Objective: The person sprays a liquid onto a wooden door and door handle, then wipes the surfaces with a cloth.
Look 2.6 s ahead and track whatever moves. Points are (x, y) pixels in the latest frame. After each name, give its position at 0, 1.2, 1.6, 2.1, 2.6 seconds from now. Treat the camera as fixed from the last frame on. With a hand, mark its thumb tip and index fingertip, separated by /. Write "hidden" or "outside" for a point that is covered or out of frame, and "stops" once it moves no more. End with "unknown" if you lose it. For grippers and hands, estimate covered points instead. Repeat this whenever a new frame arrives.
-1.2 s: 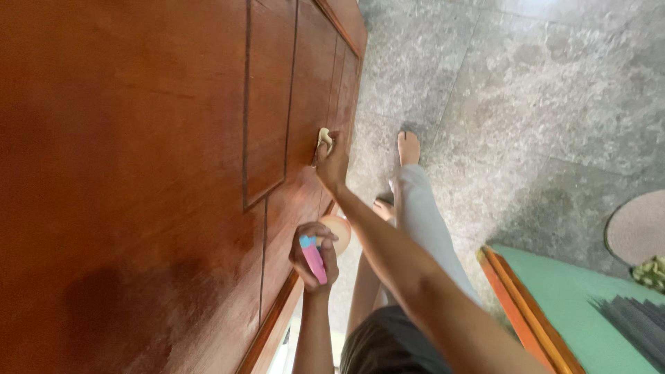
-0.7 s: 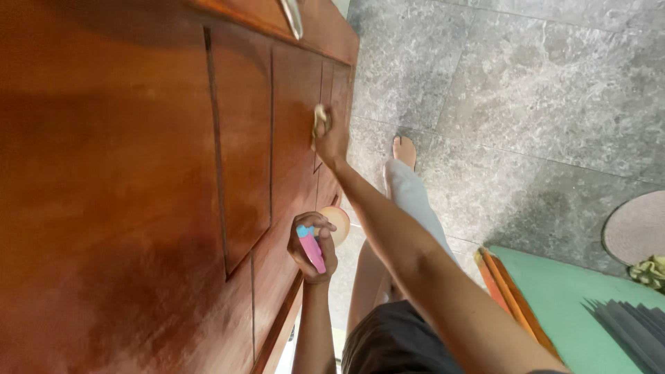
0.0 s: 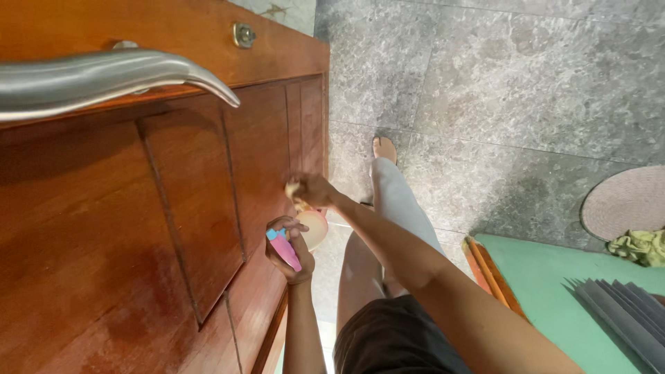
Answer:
spray bottle with pink and blue nozzle: (294, 242) (351, 180) (340, 192) (330, 184) (330, 163)
small pale yellow cloth: (295, 193) (383, 163) (314, 136) (318, 134) (323, 111)
left hand: (295, 227)/(292, 223) (353, 170)/(347, 168) (342, 182)/(335, 179) (331, 177)/(325, 175) (331, 154)/(327, 154)
right hand: (298, 190)/(293, 179) (385, 159)/(384, 149) (318, 137)/(319, 127) (318, 134)/(320, 129) (323, 107)/(326, 105)

